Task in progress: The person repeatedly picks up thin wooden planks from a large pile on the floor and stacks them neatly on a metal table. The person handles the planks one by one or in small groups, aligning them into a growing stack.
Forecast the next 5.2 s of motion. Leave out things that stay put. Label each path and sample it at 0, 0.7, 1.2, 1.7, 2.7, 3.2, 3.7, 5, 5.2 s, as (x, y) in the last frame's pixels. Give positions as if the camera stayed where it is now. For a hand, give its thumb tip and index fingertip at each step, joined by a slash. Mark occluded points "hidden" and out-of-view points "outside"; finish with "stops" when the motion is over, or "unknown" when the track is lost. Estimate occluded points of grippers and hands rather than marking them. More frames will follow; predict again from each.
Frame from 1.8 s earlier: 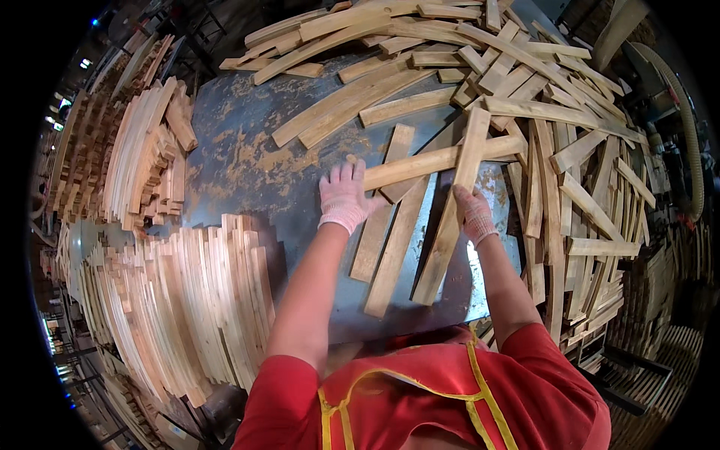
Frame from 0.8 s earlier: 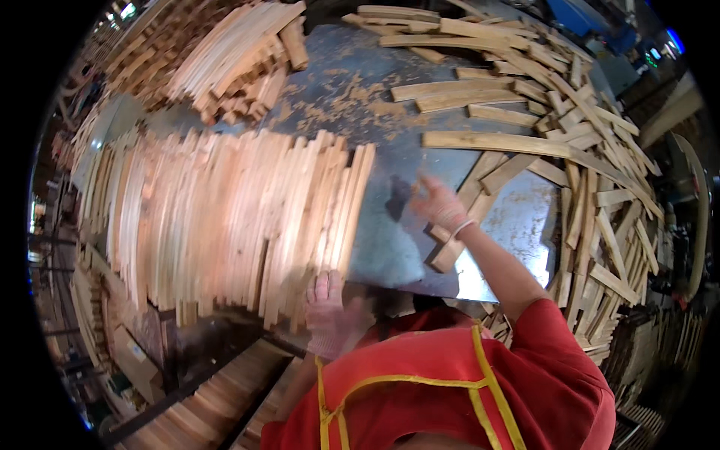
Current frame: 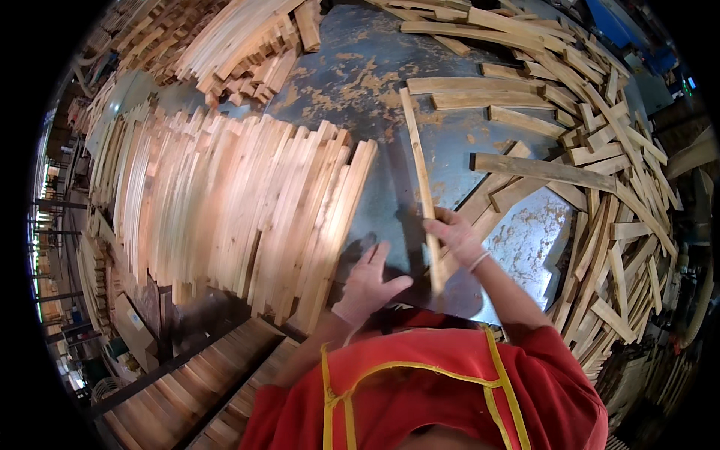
wooden plank: (423, 186) (172, 235) hidden hidden hidden hidden hidden hidden hidden
wooden plank: (646, 214) (646, 214) (537, 155) (461, 186) (356, 236) (356, 236) (356, 236) hidden hidden
wooden plank: (484, 197) (484, 197) (484, 197) (484, 197) (479, 196) (493, 182) (396, 242) hidden hidden
wooden plank: (478, 231) (478, 231) (478, 231) (478, 231) (478, 231) (487, 212) (411, 232) hidden hidden
wooden plank: (542, 171) (475, 158) (467, 162) (467, 162) (527, 181) (524, 226) (425, 240) hidden hidden
wooden plank: hidden hidden hidden hidden (556, 154) (556, 154) (556, 154) (469, 176) (455, 208)
wooden plank: hidden hidden hidden hidden hidden hidden hidden (603, 259) (554, 257)
left hand: (405, 281)/(382, 242) (209, 251)/(197, 243) (310, 256)/(294, 232) (433, 286)/(419, 252) (449, 273)/(438, 223) (448, 258)/(441, 218) (385, 309)/(368, 276) (454, 258)/(444, 218) (443, 278)/(431, 246)
right hand: (425, 223)/(422, 214) (479, 189)/(487, 164) (540, 171)/(539, 135) (462, 217)/(461, 193) (537, 182)/(543, 188) (531, 232)/(526, 220) (413, 270)/(418, 259) (593, 272)/(611, 260) (551, 247)/(558, 227)

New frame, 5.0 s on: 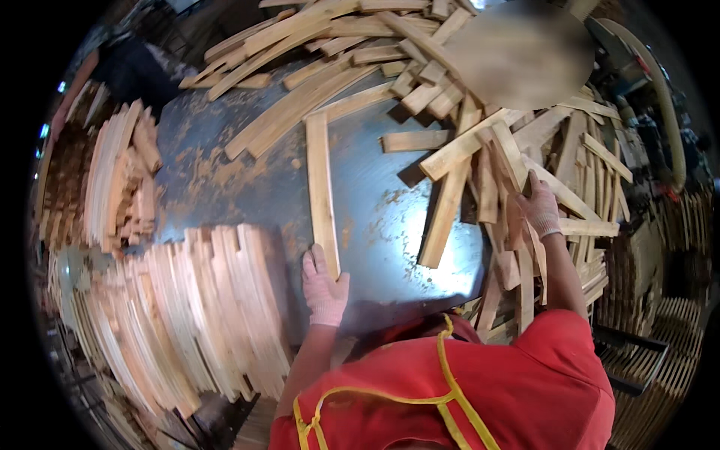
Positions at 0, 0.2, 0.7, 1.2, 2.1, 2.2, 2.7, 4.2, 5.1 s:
wooden plank: (322, 193) (321, 233) (274, 281) (269, 288) hidden hidden hidden hidden hidden
wooden plank: (521, 180) (449, 219) (288, 279) (281, 286) hidden hidden hidden hidden hidden
wooden plank: (451, 189) (451, 189) (451, 189) (345, 225) (288, 269) (276, 277) hidden hidden hidden
wooden plank: (472, 143) (472, 143) (472, 143) (332, 218) (275, 256) (264, 265) hidden hidden hidden
wooden plank: hidden hidden hidden (464, 110) (311, 265) (292, 276) (286, 281) hidden hidden
wooden plank: hidden hidden hidden hidden (498, 176) (498, 176) (493, 227) hidden hidden
wooden plank: hidden hidden hidden hidden hidden hidden hidden (325, 273) (317, 252)
left hand: (349, 277)/(317, 248) (342, 303)/(322, 278) (314, 346)/(285, 328) (372, 303)/(330, 270) (316, 321)/(284, 305) (308, 317)/(275, 302) (344, 311)/(308, 284) (360, 354)/(344, 334) (341, 327)/(314, 304)
right hand: (516, 199)/(533, 173) (432, 214)/(438, 185) (298, 267)/(309, 244) (359, 279)/(357, 258) (323, 315)/(331, 300) (320, 326)/(313, 308) (424, 257)/(414, 248) (328, 222)/(329, 214) (339, 141)/(344, 148)

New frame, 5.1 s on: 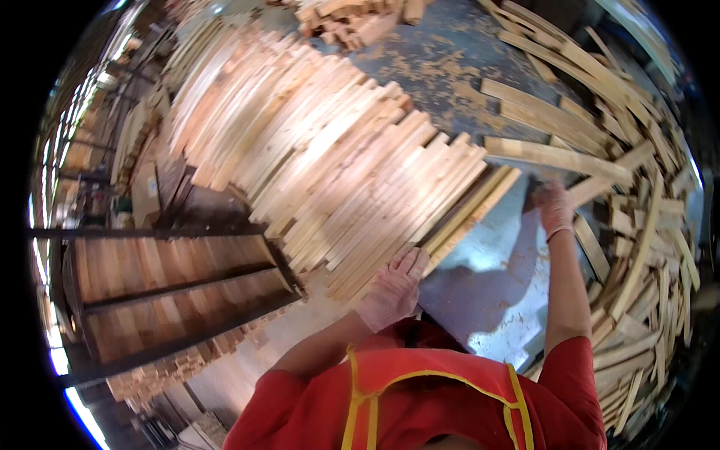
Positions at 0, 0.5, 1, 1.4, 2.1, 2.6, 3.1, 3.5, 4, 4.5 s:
wooden plank: (470, 223) (345, 148) hidden hidden hidden hidden hidden hidden hidden hidden
wooden plank: (557, 157) (560, 195) (418, 245) hidden hidden hidden hidden hidden hidden hidden
bundle of wooden planks: hidden hidden (397, 222) (410, 224) (476, 230) (487, 221) (405, 222) (393, 224) (416, 226) (417, 226)
left hand: (413, 284)/(422, 249) (313, 204)/(311, 171) (245, 186)/(228, 169) (323, 277)/(337, 276) (457, 226)/(429, 198) (413, 198)/(416, 152) (332, 222)/(340, 201) (309, 259)/(326, 265) (337, 275)/(329, 250) (369, 257)/(358, 208)
right hand: (553, 179)/(550, 187) (560, 204)/(555, 198) (421, 251)/(449, 236) (446, 235)/(473, 224) (505, 233)/(511, 222) (523, 247)/(543, 231) (436, 272)/(448, 246) (429, 260)/(449, 235) (451, 265)/(460, 240) (454, 266)/(462, 241)

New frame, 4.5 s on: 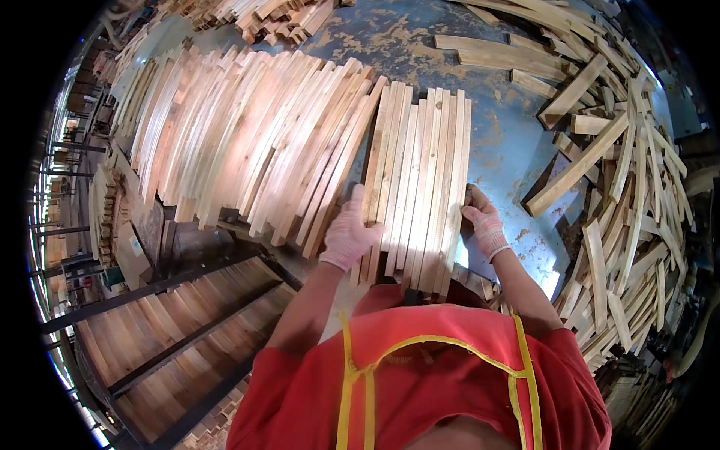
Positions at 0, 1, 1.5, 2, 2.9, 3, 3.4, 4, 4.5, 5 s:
bundle of wooden planks: (414, 186) (437, 186) (376, 181) (393, 170) (312, 5) outside outside stops
wooden plank: hidden hidden hidden hidden hidden hidden hidden (604, 140) (533, 112) (480, 86)
wooden plank: hidden hidden hidden hidden hidden hidden hidden (604, 271) (505, 145) (347, 131)
left hand: (380, 230)/(353, 187) (291, 187)/(286, 158) (243, 232)/(231, 233) (314, 243)/(310, 229) (259, 43)/(261, 40) (240, 8)/(248, 10) (239, 23)/(226, 16) (375, 151)/(389, 120) (489, 168)/(484, 162) (324, 160)/(322, 139)
right hand: (463, 211)/(461, 186) (468, 201)/(473, 191) (401, 216)/(415, 190) (463, 178)/(465, 164) outside outside (390, 14)/(390, 16) (588, 239)/(612, 246) (464, 167)/(477, 163) (466, 217)/(481, 206)

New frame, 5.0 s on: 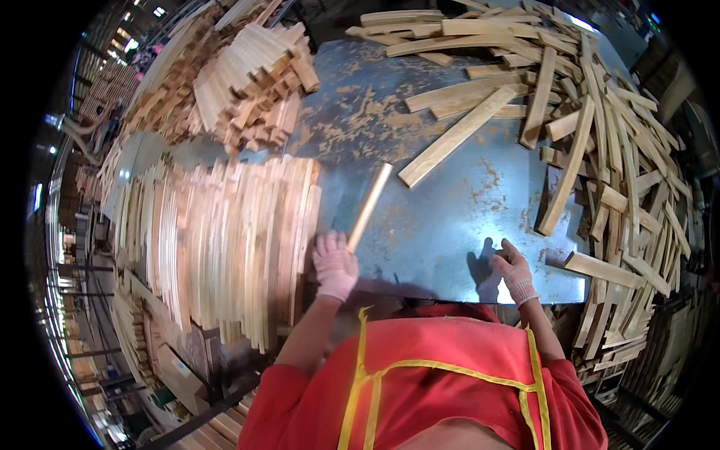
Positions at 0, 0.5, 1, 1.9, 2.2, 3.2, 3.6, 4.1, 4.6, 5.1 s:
wooden plank: (459, 135) (459, 135) (475, 123) (315, 221) (315, 221) hidden hidden hidden hidden hidden
wooden plank: (362, 223) (312, 221) hidden hidden hidden hidden hidden hidden hidden hidden
wooden plank: (634, 183) (634, 183) (631, 165) (343, 223) (325, 218) (347, 206) hidden hidden hidden hidden
wooden plank: hidden hidden hidden (560, 185) (560, 185) (457, 193) (435, 202) (329, 215) (324, 236) (324, 236)
wooden plank: hidden hidden hidden hidden (593, 119) (555, 161) (408, 220) (337, 223) (333, 242) (333, 242)
wooden plank: hidden hidden hidden hidden (621, 207) (621, 207) (621, 207) (619, 209) (501, 192) (419, 222)
wooden plank: hidden hidden hidden hidden hidden (619, 130) (619, 130) (619, 130) (619, 130) (501, 175)
left hand: (350, 254)/(340, 235) (389, 214)/(375, 179) (431, 184)/(414, 160) (357, 292)/(335, 273) (323, 280)/(295, 256) (434, 216)/(441, 208) (404, 240)/(402, 228) (333, 255)/(311, 228) (492, 219)/(497, 211) (418, 230)/(415, 219)
right hand: (490, 259)/(499, 242) (591, 274)/(600, 251) (621, 168)/(637, 163) (337, 227)/(348, 224) (388, 194)/(394, 173) (527, 177)/(511, 183) (444, 266)/(442, 261) (614, 213)/(619, 205) (515, 196)/(509, 170) (524, 184)/(493, 188)

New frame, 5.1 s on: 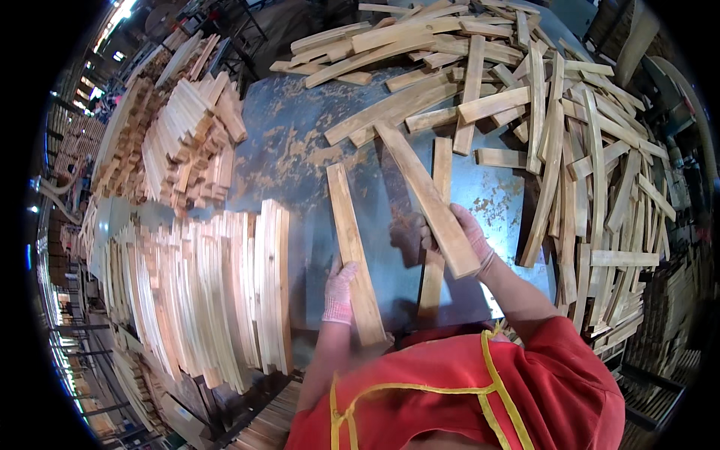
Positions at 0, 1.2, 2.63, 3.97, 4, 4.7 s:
wooden plank: (354, 256) (284, 285) hidden hidden hidden hidden
wooden plank: (426, 199) (376, 239) (175, 345) hidden hidden hidden
wooden plank: hidden (489, 153) (354, 198) (269, 273) (269, 277) (292, 274)
left hand: (353, 266)/(353, 253) (395, 278)/(374, 256) (216, 335)/(202, 322) (289, 293)/(277, 285) (288, 290)/(276, 283) (254, 323)/(234, 306)
right hand: (455, 204)/(422, 213) (486, 210)/(495, 176) (426, 210)/(420, 184) (272, 223)/(265, 206) (268, 228)/(259, 210) (279, 272)/(287, 268)

